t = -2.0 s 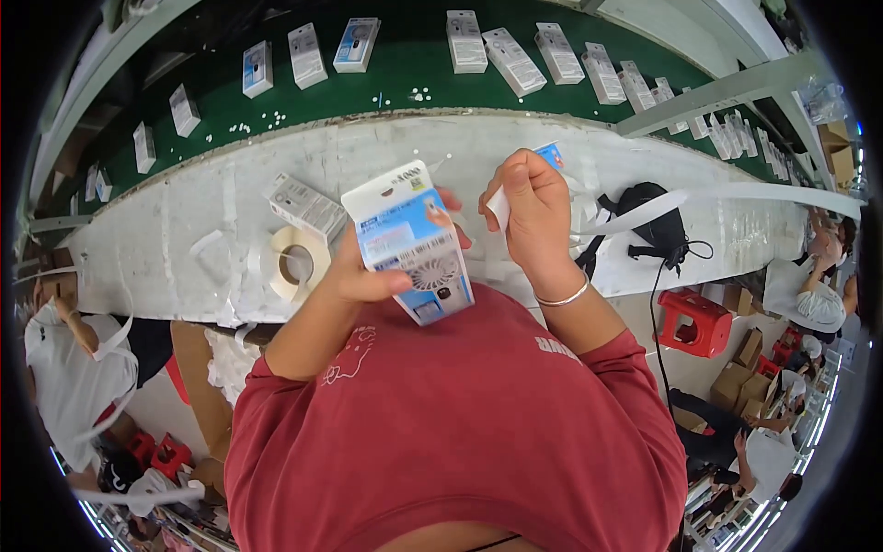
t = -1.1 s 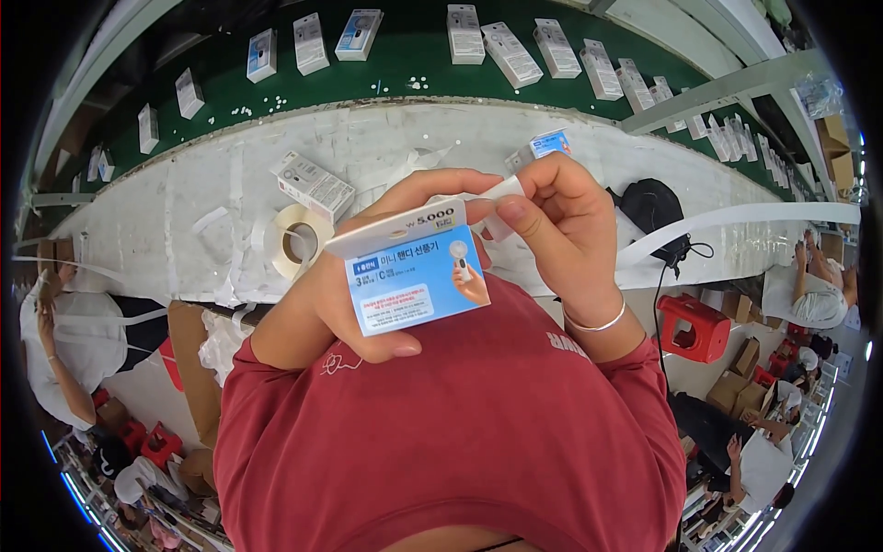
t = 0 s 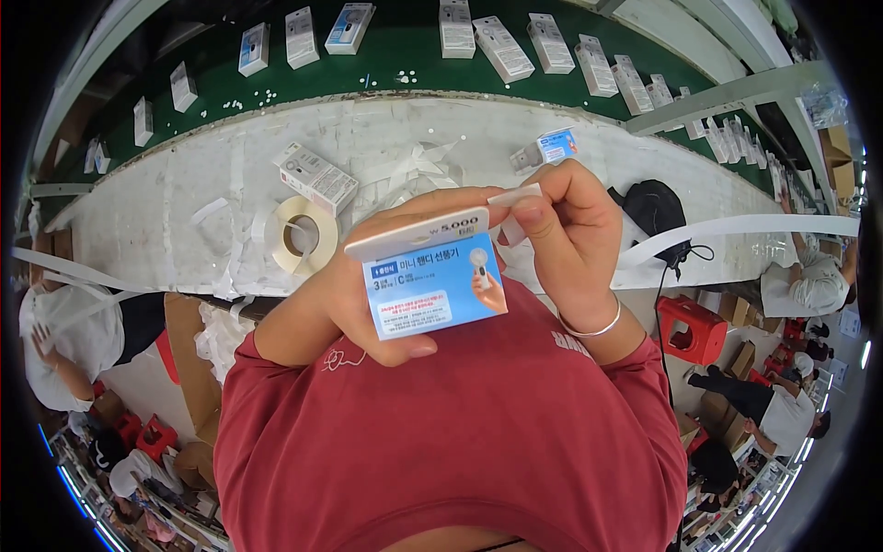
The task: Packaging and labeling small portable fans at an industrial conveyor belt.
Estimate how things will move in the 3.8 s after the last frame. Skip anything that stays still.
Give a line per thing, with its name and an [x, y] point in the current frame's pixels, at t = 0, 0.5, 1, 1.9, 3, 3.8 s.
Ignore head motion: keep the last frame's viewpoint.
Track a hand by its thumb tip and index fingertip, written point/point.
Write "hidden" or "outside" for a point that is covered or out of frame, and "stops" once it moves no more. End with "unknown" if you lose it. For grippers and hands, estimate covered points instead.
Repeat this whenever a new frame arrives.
blue and white mini fan box: [429, 276] [424, 226] [431, 239] [418, 223] [403, 231] [371, 217]
long white sticker backing strip: [512, 203] [510, 231] [548, 261] [505, 257] [493, 236] [442, 297]
left hand: [433, 360]/[485, 238] [410, 257]/[387, 166] [445, 313]/[421, 239] [438, 318]/[422, 250] [440, 315]/[404, 251] [407, 298]/[354, 230]
right hand: [510, 208]/[521, 211] [515, 226]/[511, 226] [562, 254]/[557, 250] [499, 247]/[497, 246] [449, 251]/[474, 250] [410, 308]/[418, 220]

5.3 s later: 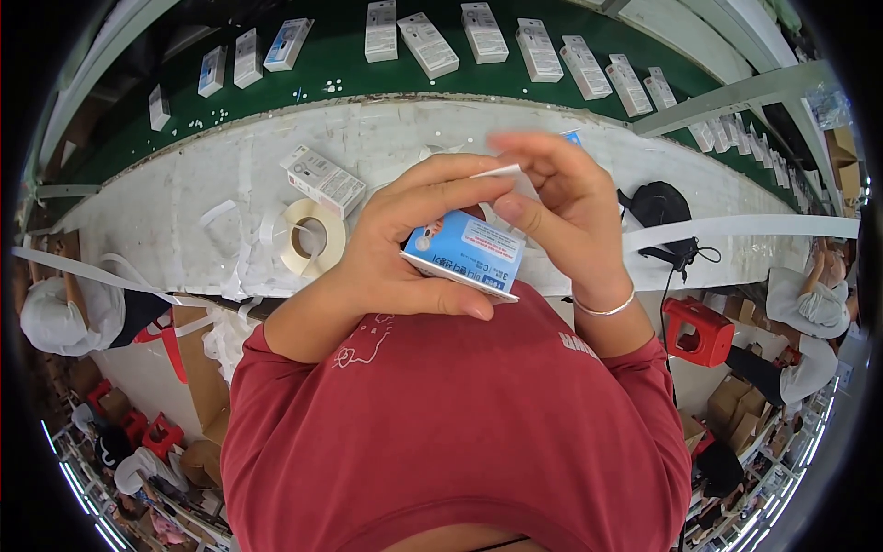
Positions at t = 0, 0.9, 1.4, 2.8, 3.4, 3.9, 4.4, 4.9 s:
blue and white mini fan box: [465, 251] [467, 288] [472, 281] [426, 240] [403, 235] [405, 216] [425, 55] [441, 16]
long white sticker backing strip: [502, 174] [522, 204] [524, 192] [500, 244] [475, 238] [467, 221] [530, 122] [554, 93]
left hand: [489, 319]/[514, 193] [497, 342]/[514, 220] [504, 331]/[520, 230] [440, 328]/[420, 244] [422, 332]/[396, 244] [415, 268]/[397, 205] [440, 11]/[442, 0] [470, 10]/outside
right hand: [497, 182]/[503, 172] [524, 208]/[527, 187] [526, 190]/[528, 187] [470, 250]/[487, 245] [448, 249]/[474, 238] [434, 215]/[465, 213] [520, 110]/[539, 122] [542, 89]/[554, 94]

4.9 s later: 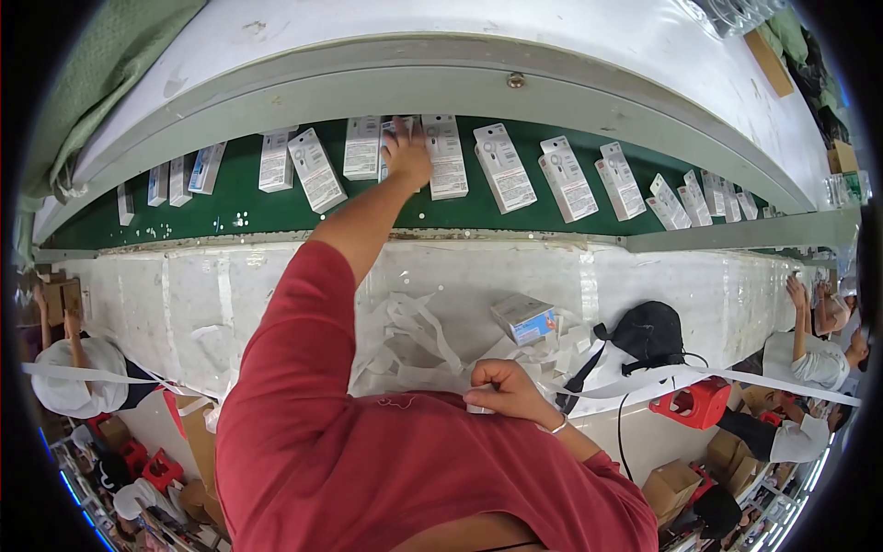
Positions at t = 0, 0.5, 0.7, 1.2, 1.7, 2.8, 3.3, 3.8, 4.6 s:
blue and white mini fan box: [397, 146] [355, 150] stops
blue and white mini fan box: [362, 148] [336, 145] [324, 163] [385, 506] [374, 540] [382, 528] [357, 520] [319, 453] [285, 402]
long white sticker backing strip: [480, 400] [479, 391] [486, 403] [391, 544] outside outside outside [412, 532] [470, 539]
left hand: [422, 160]/[419, 130] [347, 131]/[331, 122] [328, 175]/[314, 152] outside outside outside outside [309, 547]/[298, 488] [263, 463]/[256, 428]
right hand: [466, 398]/[480, 398] [468, 391]/[477, 392] [488, 390]/[488, 397] [397, 531]/[403, 533] outside outside outside [392, 528]/[398, 516] [789, 472]/[790, 464]

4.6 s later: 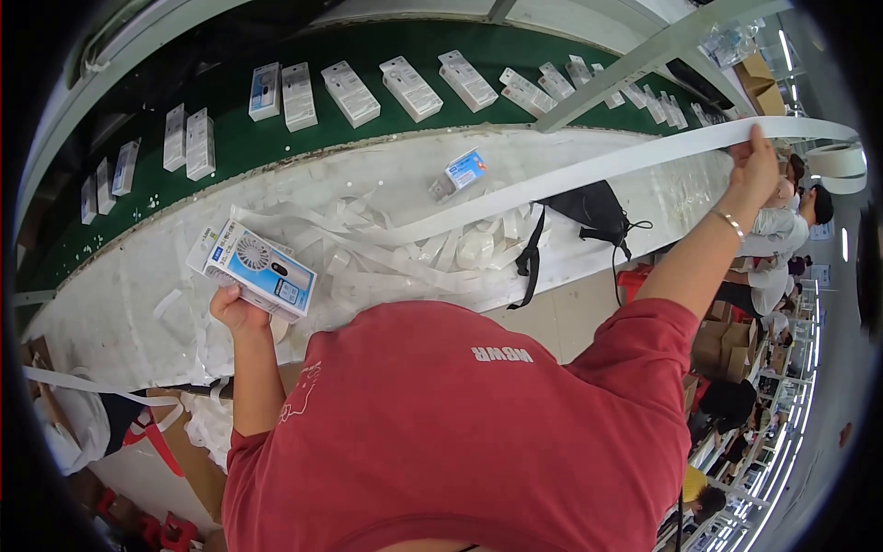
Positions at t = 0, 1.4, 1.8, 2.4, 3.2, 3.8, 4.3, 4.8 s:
blue and white mini fan box: [258, 268] [214, 278] [215, 271] [215, 268] [195, 297] [183, 339] [232, 359] [267, 340]
long white sticker backing strip: [476, 210] [615, 144] [666, 132] [587, 201] [410, 160] [305, 299] [236, 301] [307, 290]
roll of seal stickers: [836, 166] [836, 166] hidden hidden [833, 122] [789, 111] hidden hidden
left hand: [233, 295]/[228, 247] [192, 317]/[176, 236] [197, 310]/[185, 235] [195, 303]/[182, 239] [182, 330]/[160, 270] [181, 373]/[159, 287] [240, 395]/[213, 300] [271, 361]/[238, 282]
right hand: [755, 127]/[752, 127] [810, 114]/[795, 113] [830, 147]/[809, 132] unknown

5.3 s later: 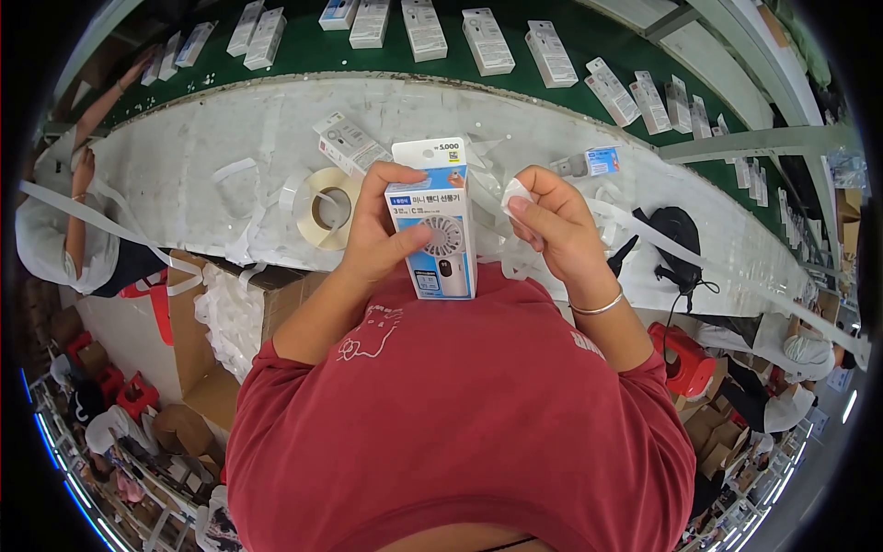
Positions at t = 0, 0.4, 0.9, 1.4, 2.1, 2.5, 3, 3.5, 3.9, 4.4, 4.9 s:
blue and white mini fan box: [433, 224] [450, 228] [477, 213] [486, 210] [472, 218] [478, 221] [450, 186] [498, 246] [531, 242] [507, 239] [510, 255]
long white sticker backing strip: [515, 199] [528, 227] [552, 231] [552, 224] [538, 225] [555, 232] [536, 222] [563, 213] [589, 186] [533, 153] [541, 176]
left hand: [433, 241]/[411, 176] [459, 255]/[423, 198] [497, 271]/[468, 220] [502, 265]/[481, 224] [497, 275]/[469, 223] [505, 275]/[480, 231] [497, 237]/[448, 167] [495, 262]/[446, 121] [540, 270]/[556, 174] [522, 168]/[531, 179] [517, 182]/[522, 192]
right hand: [511, 201]/[514, 202] [521, 225]/[524, 231] [540, 226]/[543, 235] [541, 224]/[551, 231] [514, 236]/[537, 235] [523, 242]/[550, 241] [500, 254]/[499, 207] [539, 244]/[546, 201] [587, 169]/[591, 196] [531, 146]/[537, 176] [532, 184]/[542, 175]

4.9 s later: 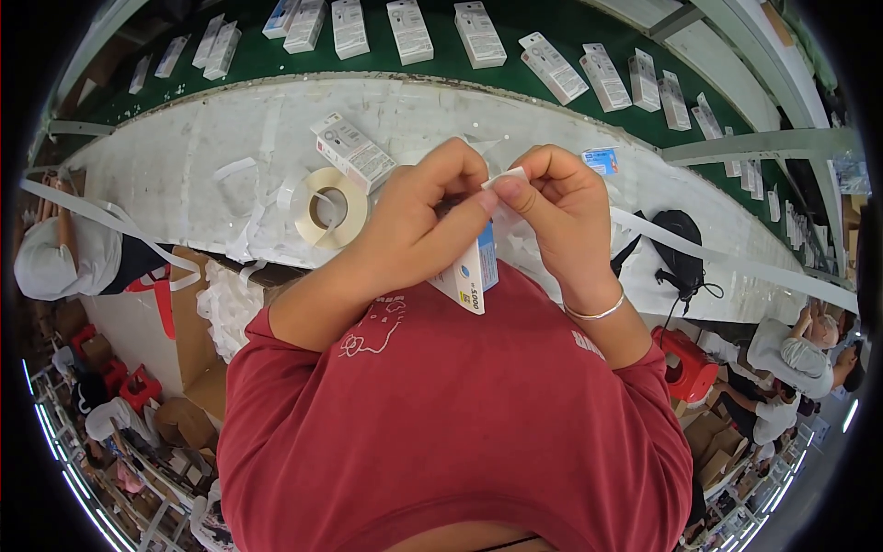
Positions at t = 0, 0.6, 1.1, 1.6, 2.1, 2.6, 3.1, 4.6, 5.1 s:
blue and white mini fan box: [470, 265] [454, 232] [413, 234] [416, 231] [419, 232] [421, 236] [415, 215] [435, 9] [435, 9]
blue and white mini fan box: [480, 34] [480, 34] [480, 34] [480, 34] [480, 34] [480, 34] [480, 34] outside [501, 31]
long white sticker backing strip: [505, 184] [546, 226] [478, 259] [478, 269] [480, 264] [486, 254] [498, 208] [558, 119] [588, 89]
left hand: [478, 190]/[485, 200] [453, 201]/[459, 178] [411, 278]/[405, 219] [424, 297]/[411, 240] [426, 298]/[416, 240] [436, 293]/[423, 239] [433, 267]/[416, 208] outside [438, 48]/[469, 27]
right hand: [497, 192]/[508, 182] [542, 217]/[545, 205] [473, 250]/[471, 235] [469, 263]/[466, 257] [467, 258]/[467, 252] [460, 248]/[473, 249] [454, 227]/[482, 229] [561, 113]/[549, 127] [579, 91]/[589, 93]

